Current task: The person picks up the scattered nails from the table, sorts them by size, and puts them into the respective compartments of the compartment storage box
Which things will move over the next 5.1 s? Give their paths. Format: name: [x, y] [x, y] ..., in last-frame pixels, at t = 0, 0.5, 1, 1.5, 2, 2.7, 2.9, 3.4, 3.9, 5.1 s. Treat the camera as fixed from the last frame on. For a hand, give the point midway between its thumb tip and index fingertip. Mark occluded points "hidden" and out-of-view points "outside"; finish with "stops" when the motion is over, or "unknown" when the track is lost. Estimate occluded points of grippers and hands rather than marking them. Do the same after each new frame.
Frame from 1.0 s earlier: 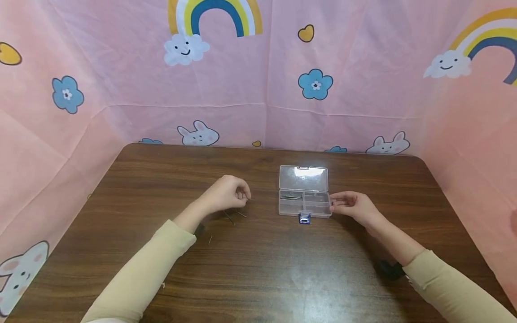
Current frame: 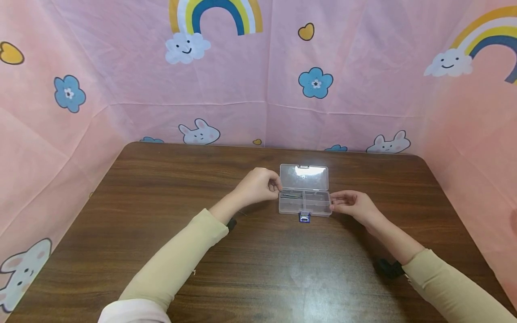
thin dark metal nail: [280, 191] [291, 191] [293, 195] hidden hidden hidden hidden hidden hidden hidden
thin dark metal nail: [242, 212] [242, 212] [242, 212] [242, 212] [242, 212] [242, 212] [242, 212] [242, 212] [243, 213] [257, 202]
left hand: [269, 192] [280, 191] [282, 193] [279, 186] [257, 185] [241, 193] [240, 197] [236, 208] [234, 212] [247, 200]

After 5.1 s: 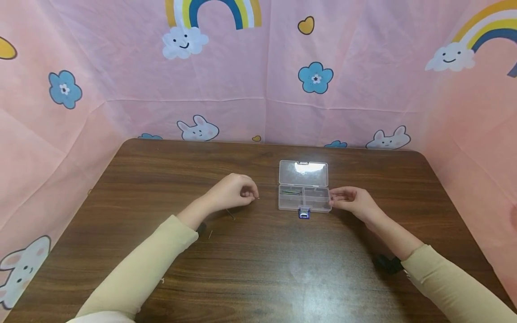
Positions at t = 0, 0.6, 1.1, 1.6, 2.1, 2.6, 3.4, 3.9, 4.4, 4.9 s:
thin dark metal nail: [257, 199] [276, 193] [291, 187] [297, 186] [297, 191] [297, 192] hidden hidden hidden hidden
left hand: [246, 197] [265, 190] [281, 185] [288, 184] [288, 189] [288, 190] [278, 186] [258, 188] [243, 192] [233, 200]

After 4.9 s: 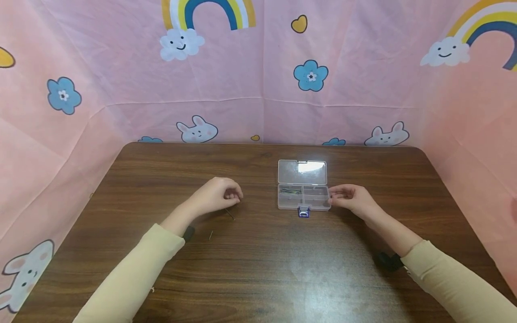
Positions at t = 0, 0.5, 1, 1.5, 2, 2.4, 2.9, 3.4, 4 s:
thin dark metal nail: [229, 214] [229, 214] [230, 213] [233, 210] [234, 206] [243, 201] [262, 192] [281, 186] [292, 188]
left hand: [232, 199] [226, 206] [221, 209] [222, 209] [224, 204] [233, 200] [251, 190] [271, 186] [281, 186]

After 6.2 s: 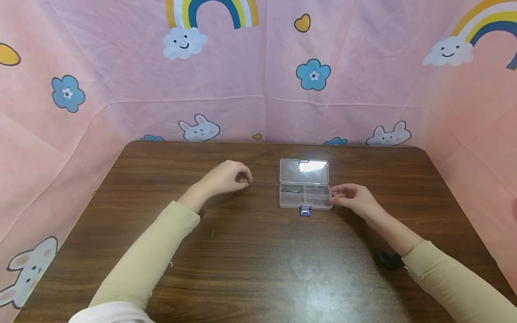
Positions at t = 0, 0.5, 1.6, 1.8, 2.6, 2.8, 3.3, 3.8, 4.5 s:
thin dark metal nail: hidden hidden [242, 199] [243, 197] [252, 187] [257, 185] [272, 181] [284, 180] [294, 185]
left hand: [240, 183] [232, 193] [231, 197] [233, 195] [242, 186] [247, 184] [261, 180] [273, 180] [284, 183]

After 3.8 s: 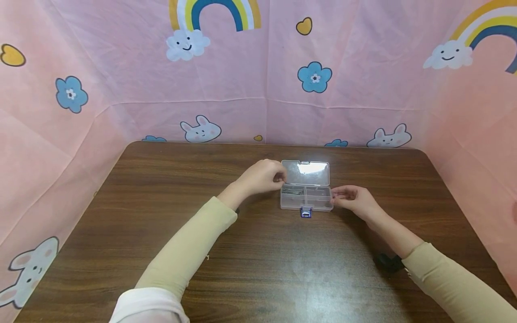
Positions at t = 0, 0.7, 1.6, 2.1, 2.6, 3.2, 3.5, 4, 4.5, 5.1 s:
thin dark metal nail: [285, 182] [295, 187] [297, 190] hidden hidden hidden hidden hidden hidden hidden
left hand: [275, 182] [286, 185] [288, 188] [282, 187] [270, 185] [250, 182] [243, 182] [233, 183] [224, 188] [223, 190]

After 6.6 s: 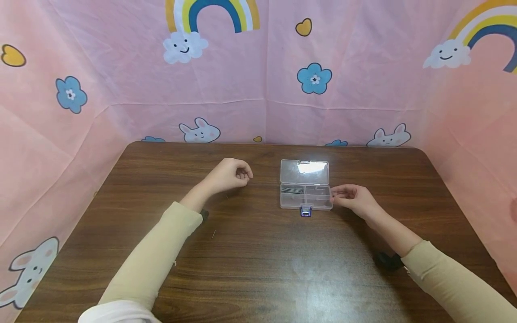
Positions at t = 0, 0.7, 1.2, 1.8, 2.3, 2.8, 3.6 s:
thin dark metal nail: [250, 179] [279, 180] [296, 188] [298, 196] hidden hidden hidden
left hand: [240, 179] [268, 181] [285, 188] [287, 196] [286, 195] [270, 186] [240, 185]

